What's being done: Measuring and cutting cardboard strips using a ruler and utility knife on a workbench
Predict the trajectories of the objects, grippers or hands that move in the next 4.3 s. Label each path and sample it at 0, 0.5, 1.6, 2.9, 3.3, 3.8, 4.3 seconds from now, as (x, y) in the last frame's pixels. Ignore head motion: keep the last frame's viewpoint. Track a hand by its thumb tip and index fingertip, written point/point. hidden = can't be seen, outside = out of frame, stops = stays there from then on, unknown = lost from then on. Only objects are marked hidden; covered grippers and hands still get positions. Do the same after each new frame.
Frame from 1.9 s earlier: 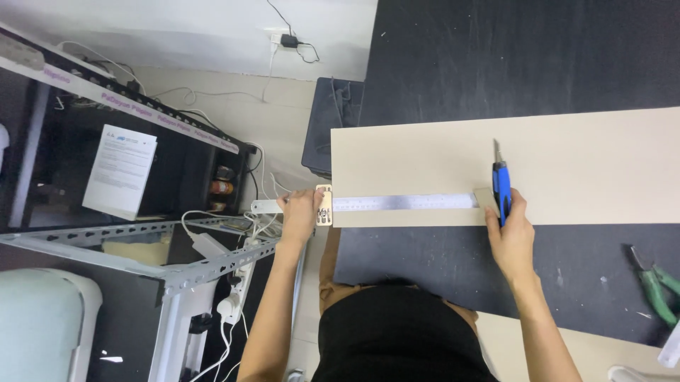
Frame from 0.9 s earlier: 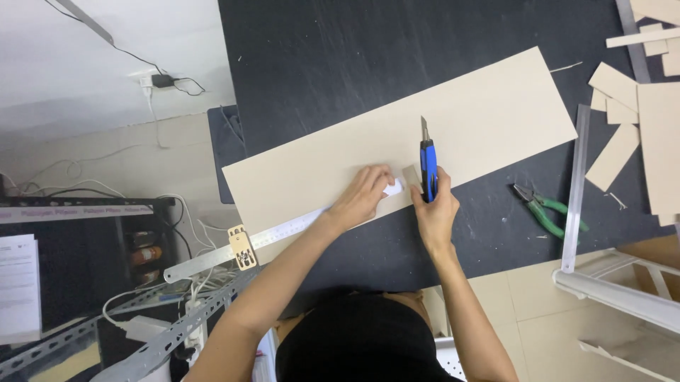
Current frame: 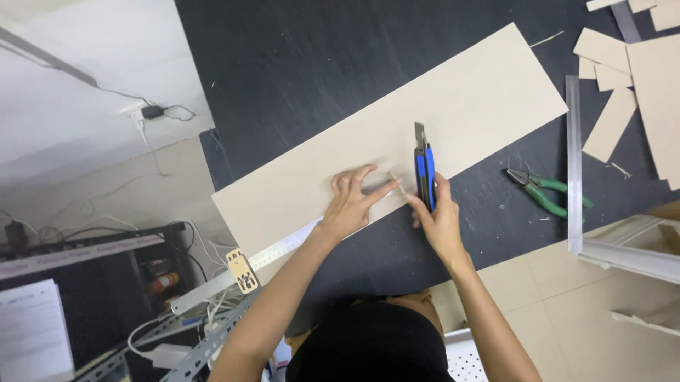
large beige cardboard sheet: (391, 156) (391, 156) (391, 156) (391, 156) (369, 164) (333, 171) (340, 158)
long steel ruler with wooden stop: (285, 246) (304, 229) (310, 228) (377, 177) (620, 149) (608, 174) (608, 174)
blue utility knife: (424, 170) (413, 196) (433, 163) (425, 217) (663, 206) (605, 197) (394, 193)
short steel ruler: (574, 164) (574, 164) (574, 164) (574, 164) (574, 164) (584, 155) (352, 163)
small stack of cardboard squares: (399, 186) (392, 183) (411, 183) (428, 242) stops
left hand: (366, 197)/(397, 183) (369, 197)/(398, 183) (371, 195)/(398, 181) (378, 234)/(381, 225) (243, 235)/(222, 237) (187, 247)/(185, 247) (183, 239)/(180, 239)
right hand: (409, 198)/(425, 174) (432, 224)/(419, 201) (427, 189)/(449, 158) (387, 254)/(410, 231) (592, 215)/(617, 224) (567, 215)/(600, 218) (381, 224)/(394, 220)

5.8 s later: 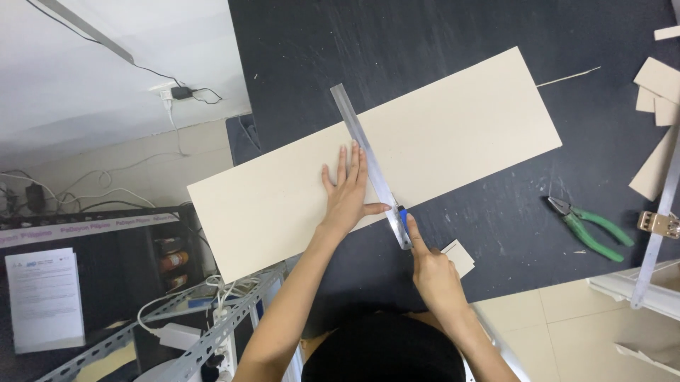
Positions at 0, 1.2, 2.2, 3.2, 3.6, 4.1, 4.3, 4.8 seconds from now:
blue utility knife: (404, 220) (403, 215) (369, 133) (366, 133) (418, 234) (365, 137) (391, 189) (395, 183)
right hand: (424, 257)/(411, 216) (428, 264)/(409, 218) (380, 158)/(370, 132) (378, 156)/(370, 129) (432, 259)/(418, 234) (377, 160)/(369, 133) (399, 224)/(391, 188) (411, 200)/(402, 177)

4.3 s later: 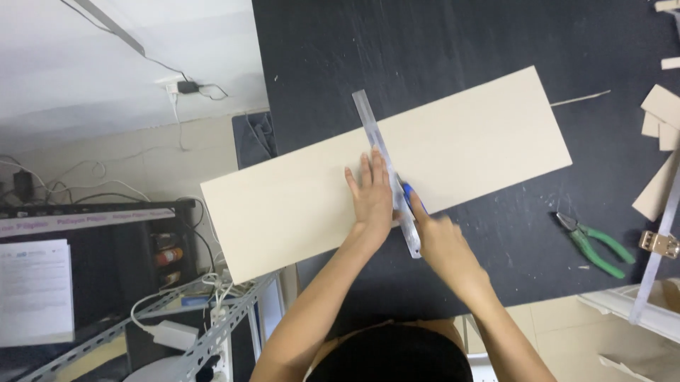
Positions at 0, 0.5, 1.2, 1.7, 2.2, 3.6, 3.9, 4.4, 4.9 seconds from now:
blue utility knife: (411, 197) (416, 192) (400, 235) (398, 227) (400, 233) (399, 229) (386, 155) (370, 155) (379, 160)
short steel ruler: (388, 174) (384, 176) (356, 190) (369, 180) stops
left hand: (396, 215)/(383, 160) (397, 220)/(375, 161) (371, 238)/(351, 176) (384, 228)/(361, 165) (384, 228)/(362, 163) (383, 230)/(360, 164) (382, 230)/(363, 171) stops
right hand: (418, 232)/(411, 197) (431, 210)/(423, 186) (409, 267)/(405, 238) (418, 274)/(404, 233) (422, 279)/(405, 235) (421, 274)/(404, 232) (397, 188)/(390, 157) (384, 184)/(372, 158) (393, 194)/(386, 166)

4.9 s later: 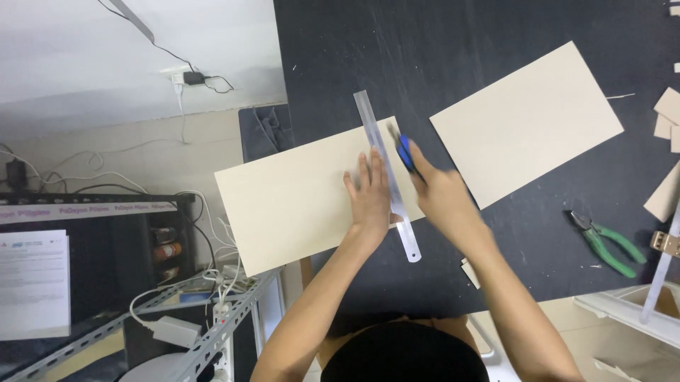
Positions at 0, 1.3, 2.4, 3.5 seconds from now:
large beige cardboard sheet: (321, 195) (321, 195) (302, 191) (354, 185)
blue utility knife: (404, 151) (398, 167) (646, 185) (585, 205)
short steel ruler: (387, 176) (387, 176) (380, 177) (556, 166)
narrow cardboard strip: hidden hidden (585, 194) (644, 202)
left hand: (396, 222)/(381, 163) (395, 222)/(382, 163) (304, 158)/(258, 133) (315, 226)/(315, 222)
right hand: (417, 184)/(410, 157) (403, 200)/(399, 168) (599, 212)/(628, 212) (543, 225)/(558, 227)

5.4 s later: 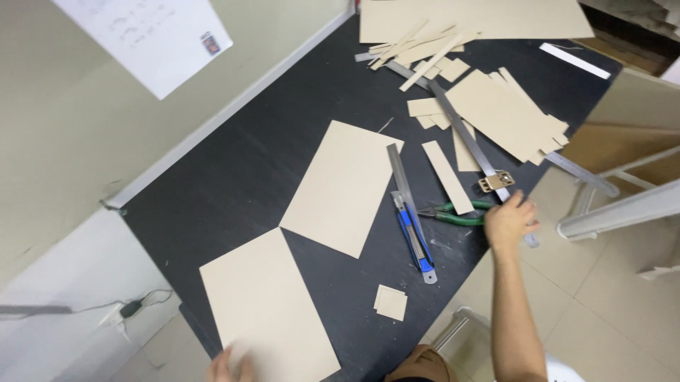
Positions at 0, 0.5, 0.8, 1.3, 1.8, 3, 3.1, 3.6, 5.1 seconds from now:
long steel ruler with wooden stop: (481, 162) (443, 173) (333, 280) outside (291, 360) outside outside outside outside
green-handled pliers: (454, 213) (454, 213) (454, 213) (454, 213) (454, 213) (354, 335) (352, 345) (348, 340) (374, 239)
left hand: (243, 354)/(233, 352) (241, 291)/(184, 299) (263, 330)/(249, 319) (299, 344)/(315, 327) (311, 339)/(335, 331) (268, 372)/(289, 352) (267, 376)/(290, 356) (277, 381)/(300, 364) (268, 377)/(290, 359)
right hand: (500, 211)/(520, 192) (491, 249)/(503, 238) (401, 300)/(399, 284) (325, 335)/(343, 328) (367, 272)/(385, 280) (395, 365)/(371, 343) (400, 359)/(373, 349) (375, 316)/(366, 332) outside/(289, 332)

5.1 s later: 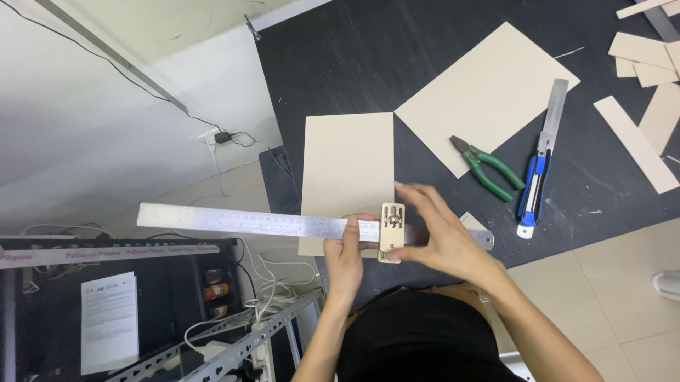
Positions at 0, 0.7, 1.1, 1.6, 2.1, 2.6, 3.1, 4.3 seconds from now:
large beige cardboard sheet: (348, 184) (351, 186) (347, 204) (360, 209) (360, 209) (362, 210) (363, 207) (350, 208)
long steel ruler with wooden stop: (317, 227) (433, 180) (434, 226) (412, 228) (402, 226) (398, 224) (401, 224) (375, 220)
left hand: (353, 218)/(374, 216) (349, 129)/(343, 103) (299, 152)/(295, 147) (287, 180)/(290, 178) (294, 184)/(287, 177) (293, 181)/(287, 175) stops
right hand: (386, 263)/(397, 187) (483, 238)/(505, 201) (478, 273)/(495, 234) (461, 261)/(467, 226) (442, 256)/(452, 219) (443, 259)/(451, 221) (442, 256)/(452, 223) (435, 260)/(452, 229)

